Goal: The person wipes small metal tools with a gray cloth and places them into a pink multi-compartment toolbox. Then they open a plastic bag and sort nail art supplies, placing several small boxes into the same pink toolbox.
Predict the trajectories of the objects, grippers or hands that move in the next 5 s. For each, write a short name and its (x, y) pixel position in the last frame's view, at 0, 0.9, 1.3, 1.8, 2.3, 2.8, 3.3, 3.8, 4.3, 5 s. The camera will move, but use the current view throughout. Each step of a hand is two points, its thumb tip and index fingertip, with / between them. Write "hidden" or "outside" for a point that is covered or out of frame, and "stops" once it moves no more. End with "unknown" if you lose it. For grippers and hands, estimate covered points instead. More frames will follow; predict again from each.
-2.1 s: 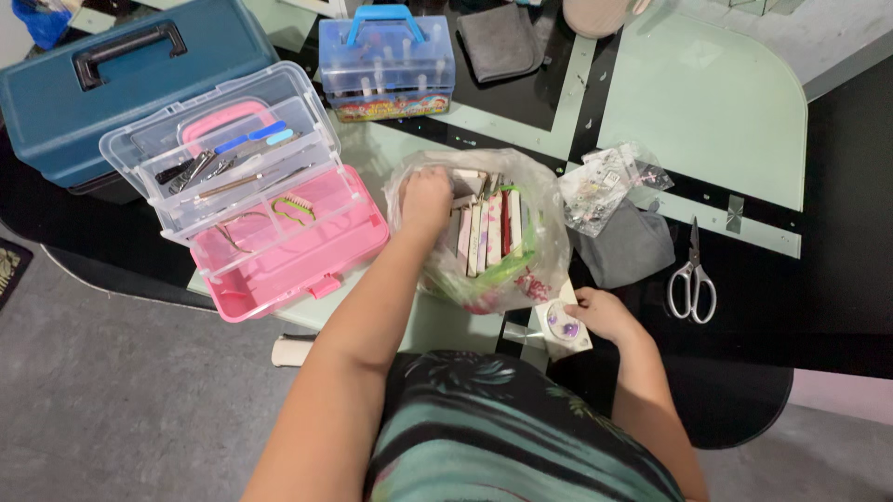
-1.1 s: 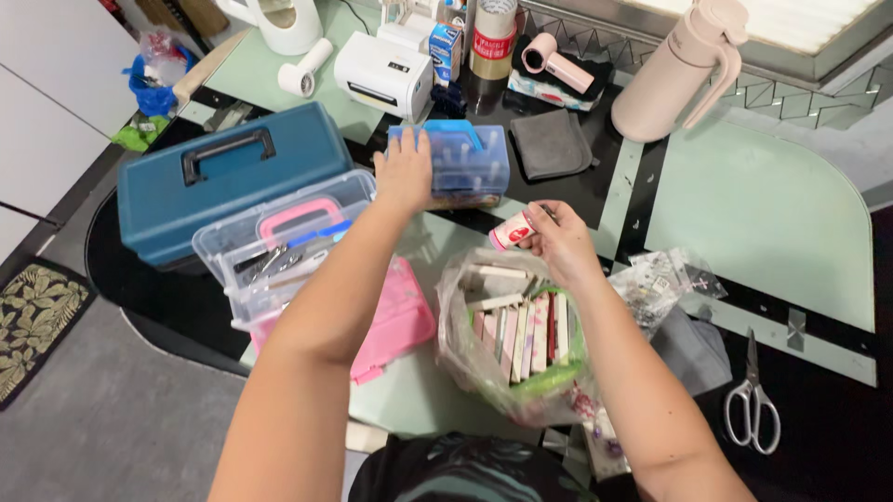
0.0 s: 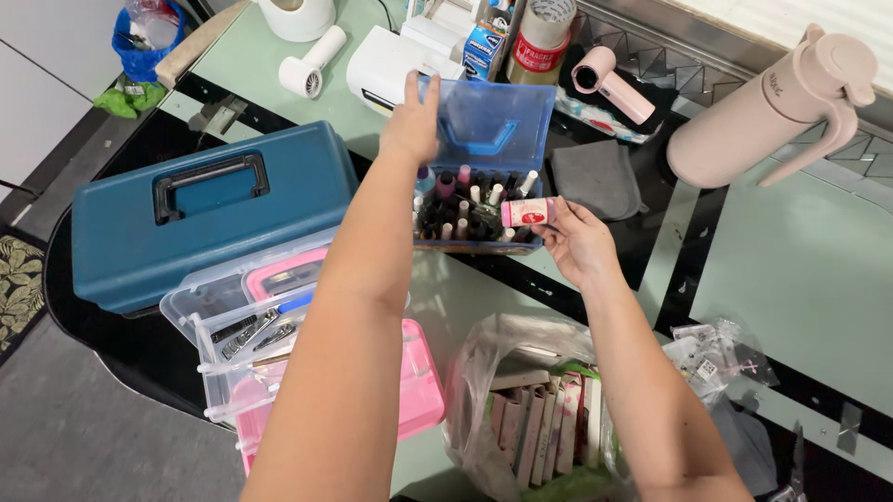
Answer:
small pink bottle with black cap: (529, 212) (463, 344) (432, 405) (430, 411) (516, 271) (526, 177) (502, 172) (505, 190) (498, 197) (497, 194)
translucent blue nail polish case: (480, 170) (484, 159) (484, 159) (484, 159) (484, 159) (484, 159) (484, 159) (484, 159) (484, 159) (491, 155)
clear plastic bag of nail supplies: (537, 414) (537, 414) (537, 414) (537, 414) (537, 414) (556, 431) (550, 408) stops
left hand: (428, 145)/(435, 81) (473, 336)/(455, 325) (376, 470)/(371, 449) (443, 427)/(417, 374) (439, 424)/(426, 401) (491, 389)/(474, 369) (483, 228)/(476, 186) (480, 228)/(471, 194) (513, 228)/(486, 200) (508, 258)/(500, 222)
right hand: (561, 199)/(552, 202) (481, 341)/(472, 327) (440, 409)/(433, 377) (439, 413)/(436, 386) (543, 258)/(551, 245) (533, 167)/(541, 156) (521, 158)/(531, 165) (526, 183)/(538, 190) (478, 179)/(505, 173) (548, 103)/(559, 77)

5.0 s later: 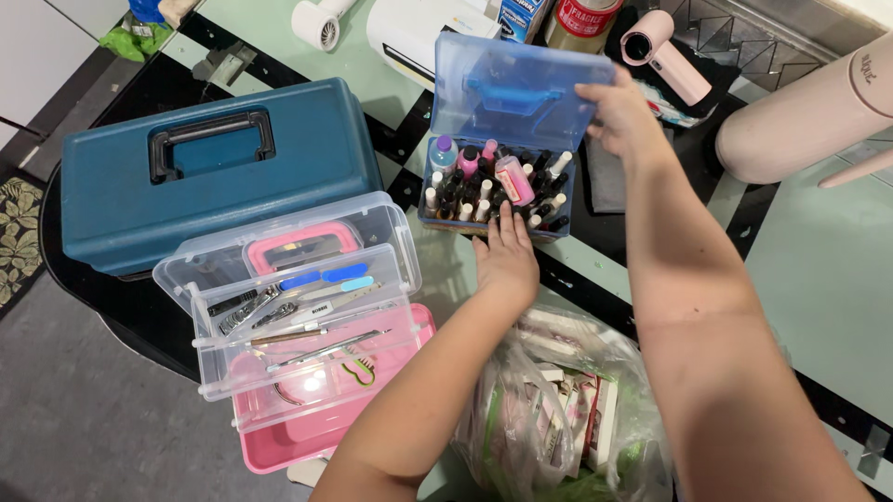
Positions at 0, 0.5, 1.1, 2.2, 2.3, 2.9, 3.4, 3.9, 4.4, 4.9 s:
translucent blue nail polish case: (508, 139) (494, 190) (495, 208) stops
clear plastic bag of nail supplies: (561, 411) (566, 420) (564, 414) (562, 452) (559, 465) (540, 476) (559, 471) (536, 440) (552, 426) (554, 433)
left hand: (518, 253)/(512, 214) (573, 399)/(576, 340) (507, 483)/(493, 413) outside/(499, 442) outside/(505, 443) outside/(519, 488) outside/(522, 477) (489, 501)/(468, 478) (477, 458)/(487, 430) (467, 468)/(474, 429)
right hand: (576, 86)/(590, 57) (555, 252)/(530, 206) (603, 467)/(621, 403) (602, 491)/(611, 437) outside/(622, 455) outside/(633, 479) outside/(566, 475) (629, 464)/(645, 428) (552, 482)/(601, 445) (561, 487)/(614, 451)

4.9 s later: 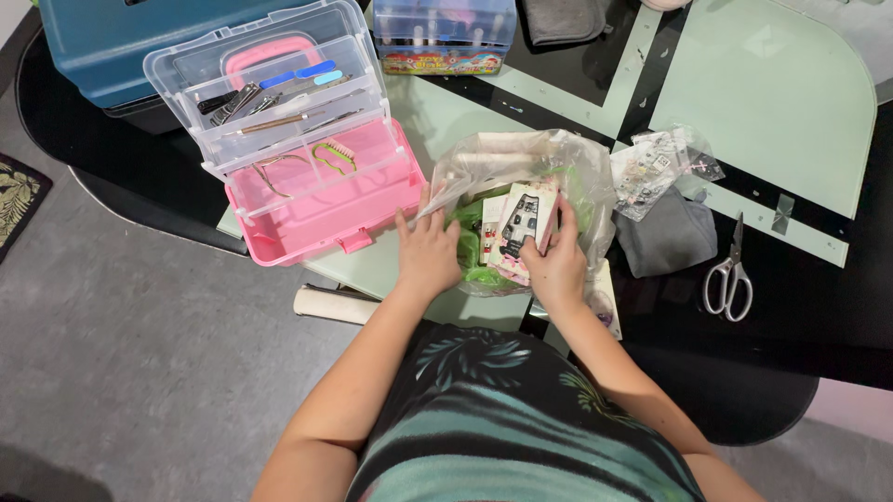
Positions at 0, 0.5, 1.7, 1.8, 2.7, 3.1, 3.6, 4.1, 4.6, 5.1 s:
clear plastic bag of nail supplies: (519, 209) (523, 234) (543, 251) (544, 252) (551, 247) (553, 248) (544, 248) (535, 242) (533, 239) (541, 244)
stack of nail boxes with black nails on top: (523, 229) (494, 259) (522, 302) (522, 302) (522, 302) (522, 302) hidden hidden hidden hidden
white nail boxes with barcode: hidden hidden (480, 241) (481, 241) (492, 240) (498, 243) (489, 223) hidden hidden hidden
pink and white box of blue nails: hidden hidden hidden hidden hidden hidden hidden (537, 246) (538, 246) (558, 256)
left hand: (450, 252)/(452, 225) (465, 262)/(450, 243) (426, 260)/(441, 221) (432, 262)/(445, 222) (464, 254)/(470, 223) (446, 243)/(461, 219) (536, 264)/(548, 237) (521, 305)/(521, 237) (529, 289)/(531, 235) (532, 292)/(532, 235)
right hand: (528, 242)/(566, 198) (482, 291)/(493, 237) (491, 239)/(502, 200) (497, 244)/(506, 202) (477, 262)/(500, 248) (519, 256)/(526, 236) (577, 250)/(569, 235) (533, 256)/(549, 248) (529, 269)/(556, 228) (570, 265)/(582, 238)

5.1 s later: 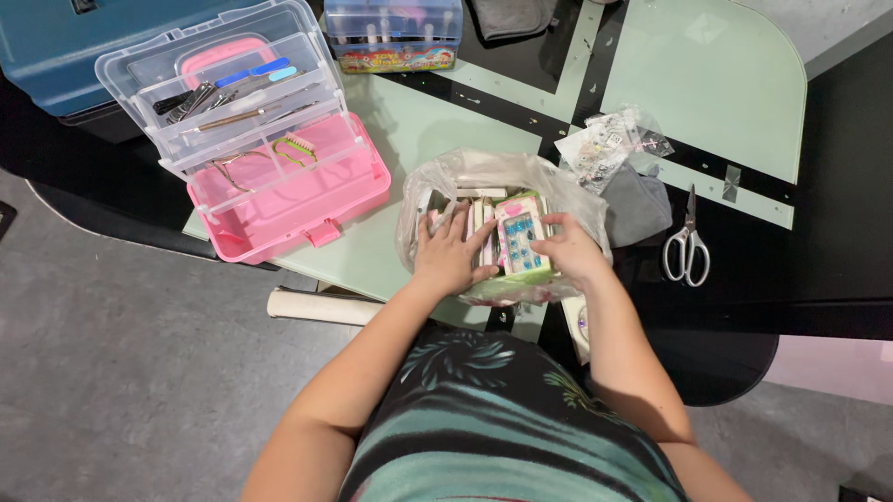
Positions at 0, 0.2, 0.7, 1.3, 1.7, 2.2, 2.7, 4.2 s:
pink and white box of blue nails: (522, 238) (524, 245) (506, 223) (480, 210) (415, 206) (315, 209) (281, 189) (216, 211)
left hand: (496, 274)/(493, 218) (499, 274)/(490, 220) (485, 216)/(486, 202) (459, 205)/(460, 185) (394, 205)/(389, 204) (278, 245)/(288, 249) (238, 242)/(211, 228) (229, 231)/(213, 231)
right hand: (533, 246)/(544, 220) (544, 256)/(543, 233) (537, 220)/(530, 210) (512, 204)/(506, 195) (445, 218)/(449, 180) (364, 223)/(337, 197) (302, 220)/(324, 211) (286, 186)/(272, 173)

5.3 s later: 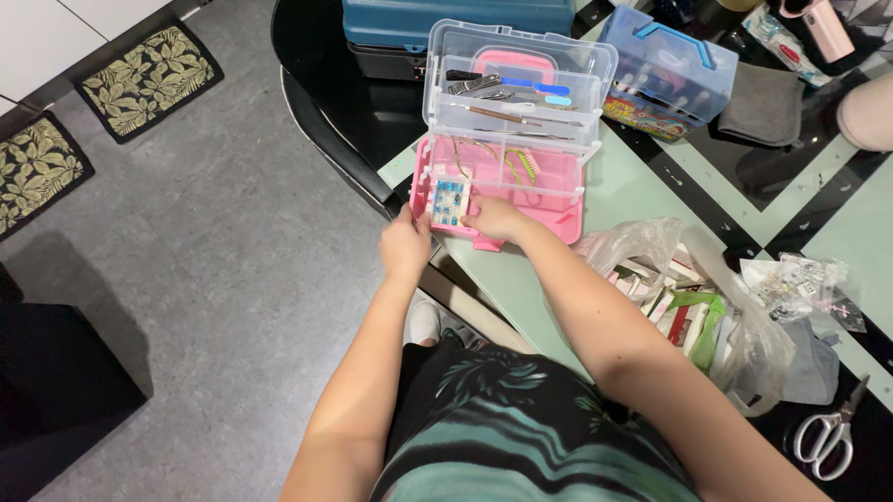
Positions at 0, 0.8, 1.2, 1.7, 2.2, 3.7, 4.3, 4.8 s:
clear plastic bag of nail supplies: (677, 310) (665, 321) (659, 324) (660, 324) (668, 321) (689, 324) stops
cream box of dark red nails: hidden hidden (694, 331) (696, 329) (710, 315) hidden (699, 286) (692, 347)
silver packet of orange nails: hidden hidden hidden hidden hidden (661, 295) (647, 293) (633, 306)
left hand: (428, 215)/(415, 208) (612, 347)/(645, 328) (637, 391)/(637, 357) (641, 388)/(652, 347) (642, 381)/(647, 356) (649, 298)/(645, 304) (624, 281)/(625, 297) (614, 288)/(613, 307)
right hand: (465, 222)/(472, 205) (685, 345)/(671, 331) (733, 345)/(736, 338) (699, 341)/(708, 334) (726, 339)/(726, 342) (651, 352)/(671, 344) (689, 335)/(688, 330) (713, 330)/(723, 319)

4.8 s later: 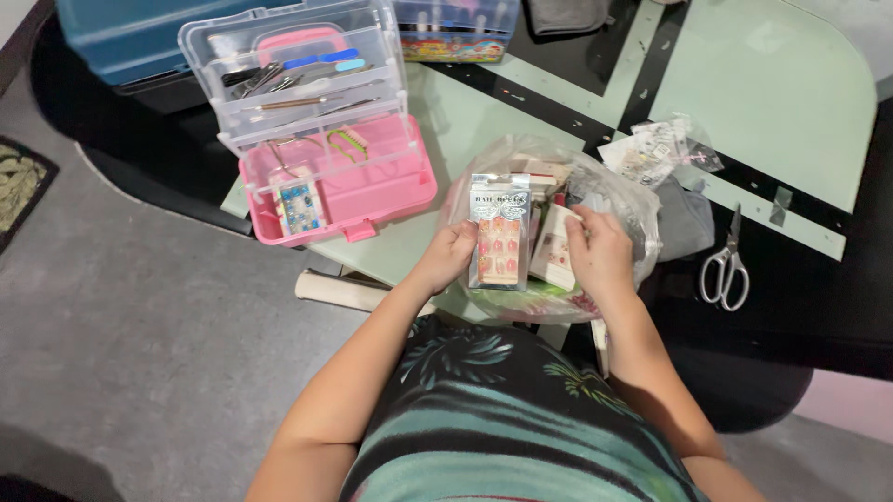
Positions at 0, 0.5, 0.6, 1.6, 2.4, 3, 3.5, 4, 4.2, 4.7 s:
clear plastic bag of nail supplies: (555, 227) (555, 227) (555, 227) (555, 227) (535, 234) (555, 240) (550, 242) (549, 233) stops
silver packet of orange nails: (498, 231) (401, 213) (383, 215) (348, 189) (341, 202) stops
white tray of red nails: hidden hidden hidden hidden hidden (597, 229) (574, 221) (527, 211) (538, 216) (539, 213)
cream nail box with oval window: hidden hidden hidden hidden hidden hidden (587, 225) (558, 213) (579, 201) (599, 210)
left hand: (473, 222)/(487, 239) (375, 217)/(394, 231) (356, 215)/(378, 231) (292, 237)/(286, 235) (380, 230)/(371, 220) (554, 311)/(568, 261) (570, 247)/(555, 227) (538, 231)/(534, 214) (529, 227)/(522, 217) (528, 224)/(524, 211)
right hand: (569, 224)/(577, 210) (435, 228)/(423, 219) (416, 233)/(405, 219) (365, 210)/(384, 195) (534, 215)/(527, 210) (601, 239)/(609, 224) (578, 250)/(599, 211) (538, 261)/(591, 216) (582, 232)/(583, 218) (634, 225)/(596, 213)

